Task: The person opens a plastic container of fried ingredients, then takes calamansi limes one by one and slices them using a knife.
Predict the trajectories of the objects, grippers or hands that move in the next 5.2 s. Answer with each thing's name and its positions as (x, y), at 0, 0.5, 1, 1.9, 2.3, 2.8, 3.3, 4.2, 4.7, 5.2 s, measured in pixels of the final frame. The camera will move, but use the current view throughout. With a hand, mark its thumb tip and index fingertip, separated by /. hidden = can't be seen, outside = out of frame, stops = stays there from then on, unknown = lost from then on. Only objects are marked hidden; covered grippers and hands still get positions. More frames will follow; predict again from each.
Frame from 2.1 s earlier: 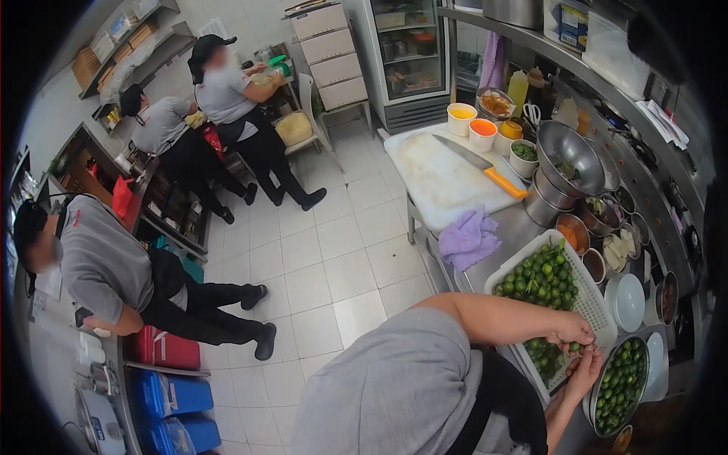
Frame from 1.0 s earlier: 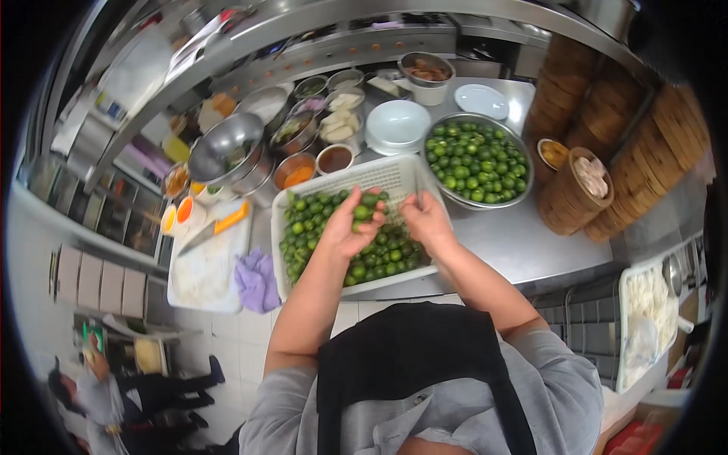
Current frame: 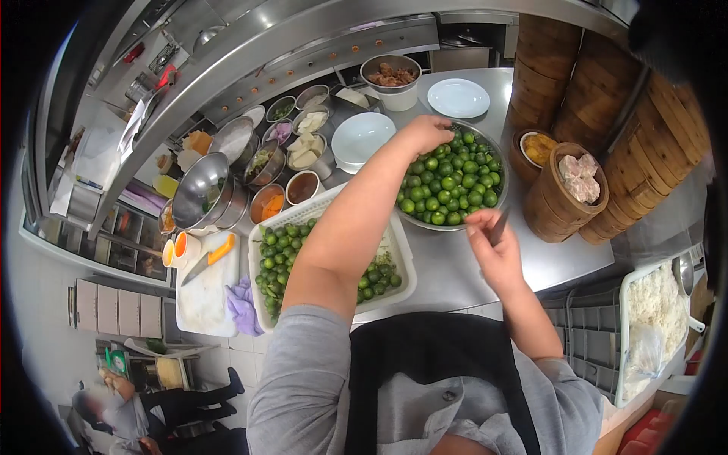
small dark-handled knife: (498, 227) (479, 226) (502, 216) (320, 270) (351, 293) (383, 293) (345, 281) (347, 299) (369, 295) (353, 306)
left hand: (450, 131)/(447, 120) (383, 168)/(378, 163) (355, 232)/(354, 223) (296, 251)/(302, 239) (288, 247)/(293, 237) (335, 246)/(330, 234) (315, 260)/(326, 238) (310, 261)/(320, 246) (295, 260)/(297, 254) (294, 266)/(307, 256)
right hand: (474, 224)/(472, 217) (475, 221)/(470, 215) (490, 217)/(495, 203) (312, 269)/(304, 242) (325, 260)/(321, 234) (355, 265)/(351, 252) (340, 282)/(332, 248) (333, 284)/(325, 259) (349, 272)/(345, 245) (339, 290)/(333, 260)

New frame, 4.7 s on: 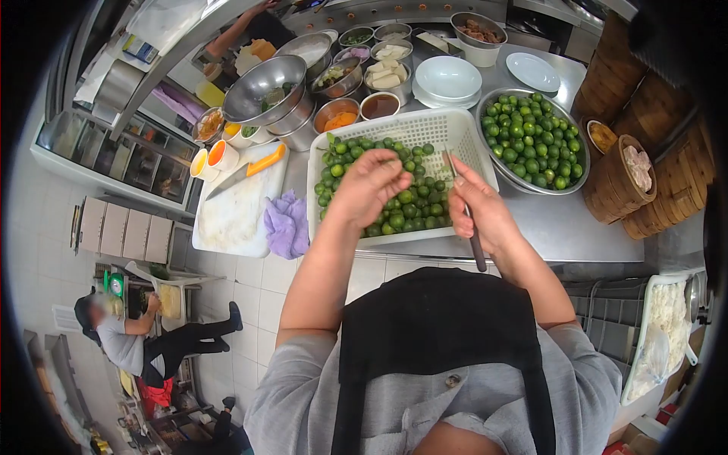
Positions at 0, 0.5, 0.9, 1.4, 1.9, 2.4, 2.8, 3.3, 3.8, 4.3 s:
small dark-handled knife: (468, 212) (457, 217) (454, 216) (449, 214) (471, 215) (471, 225) (452, 213) (462, 212) (477, 233) (490, 233)
green calamansi lime: hidden hidden hidden hidden hidden (414, 179) (431, 181) (437, 185) hidden hidden
left hand: (396, 158)/(396, 154) (402, 159)/(411, 156) (411, 167)/(421, 158) (420, 173)/(433, 167) (401, 169)/(412, 170) (415, 194)/(416, 176) (424, 181)/(438, 168) (436, 184)/(447, 169) (449, 120)/(449, 113) (507, 94)/(502, 86)
right hand: (457, 181)/(448, 156) (451, 194)/(440, 166) (447, 194)/(435, 165) (441, 205)/(432, 168) (458, 191)/(445, 170) (463, 201)/(451, 176) (450, 209)/(441, 172) (458, 212)/(448, 177) (469, 205)/(458, 187) (481, 207)/(469, 187)

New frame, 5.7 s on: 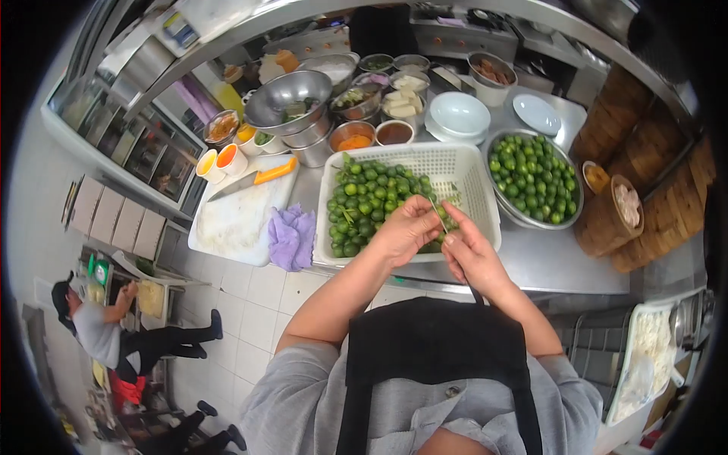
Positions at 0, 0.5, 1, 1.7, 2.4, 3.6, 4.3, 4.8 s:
small dark-handled knife: (458, 255) (452, 257) (477, 263) (486, 250) (465, 239) (478, 246) (488, 264) (495, 264)
green calamansi lime: (440, 213) (415, 208) hidden hidden hidden hidden hidden hidden
green calamansi lime: hidden hidden hidden (448, 201) (452, 213) (455, 218) hidden hidden
left hand: (435, 210)/(430, 204) (419, 207)/(417, 203) (425, 236)/(422, 222) (445, 213)/(448, 202) (445, 212)/(452, 195) (456, 220)/(460, 204) (442, 237)/(453, 228) (455, 213)/(461, 204)
right hand: (449, 236)/(444, 204) (441, 224)/(438, 200) (461, 225)/(452, 216) (483, 228)/(470, 210) (463, 242)/(463, 206) (471, 240)/(466, 213) (481, 238)/(474, 214) (490, 239)/(483, 216)

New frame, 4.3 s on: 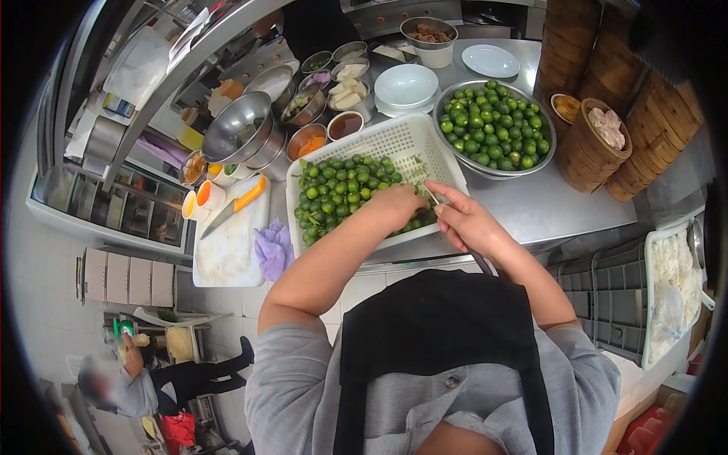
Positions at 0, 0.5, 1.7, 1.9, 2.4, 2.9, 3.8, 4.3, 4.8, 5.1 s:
green calamansi lime: hidden (412, 181) (447, 96) hidden hidden hidden hidden hidden hidden hidden
left hand: (411, 214)/(421, 202) (410, 187)/(415, 177) (451, 99)/(450, 91) (468, 87)/(467, 82) (412, 107)/(406, 92) (353, 383)/(344, 376) (345, 407)/(335, 403) (313, 333)/(303, 332) (395, 189)/(397, 178) (388, 172)/(388, 163)
right hand: (440, 207)/(430, 183) (447, 206)/(437, 183) (438, 210)/(426, 186) (442, 210)/(427, 188) (449, 199)/(437, 187) (425, 198)/(414, 193) (426, 190)/(412, 185) (439, 194)/(430, 183) (450, 216)/(438, 204) (448, 211)/(435, 199)

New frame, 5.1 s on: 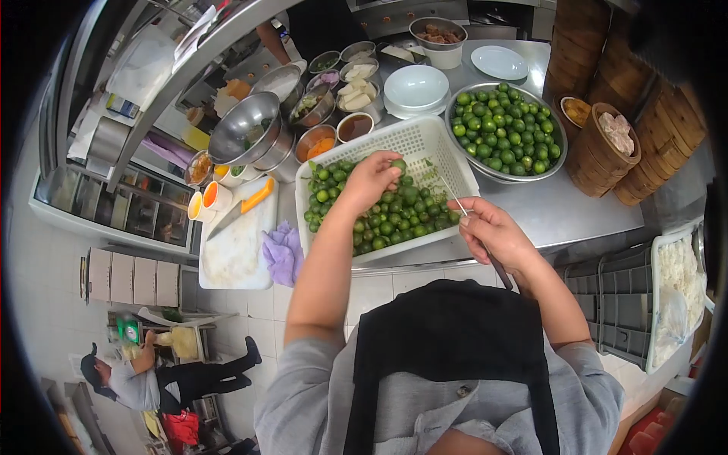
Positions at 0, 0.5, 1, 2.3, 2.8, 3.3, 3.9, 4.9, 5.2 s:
small dark-handled knife: (481, 241) (416, 205) (424, 210) (443, 218) (455, 220) (451, 210) (457, 215) (471, 226) (474, 223)
green calamansi lime: (398, 166) (388, 174) (396, 182) hidden hidden hidden hidden hidden hidden
left hand: (400, 176)/(400, 167) (384, 177)/(395, 169) (391, 177)/(401, 167) (415, 186)/(422, 175) (400, 181)/(407, 172) (427, 179)/(432, 172) (422, 178)/(426, 167) (430, 164)/(430, 157) (437, 177)/(434, 167)
right hand: (463, 217)/(449, 205) (408, 199)/(401, 170) (414, 196)/(401, 173) (439, 215)/(429, 181) (443, 200)/(431, 178) (446, 206)/(438, 174) (453, 199)/(441, 175) (458, 207)/(448, 184) (464, 203)/(459, 181)

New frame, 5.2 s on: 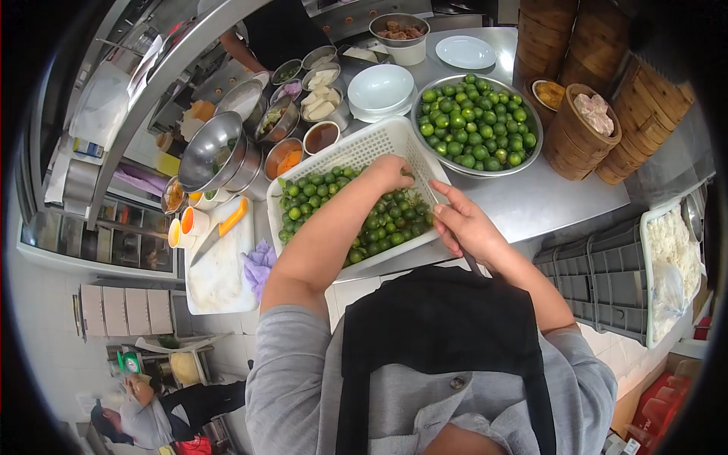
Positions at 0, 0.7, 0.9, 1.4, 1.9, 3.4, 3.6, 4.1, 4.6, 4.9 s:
small dark-handled knife: (450, 227) (409, 219) (406, 219) (440, 246) (445, 236) (414, 220) (416, 219) (431, 231) (433, 220) (426, 216)
green calamansi lime: (406, 173) (381, 196) (378, 198) hidden hidden hidden hidden hidden hidden hidden
green calamansi lime: hidden hidden hidden hidden (378, 168) (392, 203) (390, 201) (351, 175) (469, 86) hidden
left hand: (410, 180)/(405, 170) (383, 197)/(387, 181) (380, 202)/(385, 185) (331, 177)/(337, 171) (382, 174)/(376, 164) (389, 200)/(400, 186) (385, 203)/(395, 187) (367, 162)/(364, 157) (472, 89)/(470, 76) (464, 75)/(465, 66)
right hand: (437, 208)/(431, 185) (405, 220)/(392, 187) (404, 221)/(390, 191) (416, 219)/(409, 208) (428, 215)/(420, 191) (413, 223)/(400, 192) (412, 221)/(398, 192) (418, 219)/(410, 196) (423, 223)/(411, 213) (423, 220)/(410, 212)

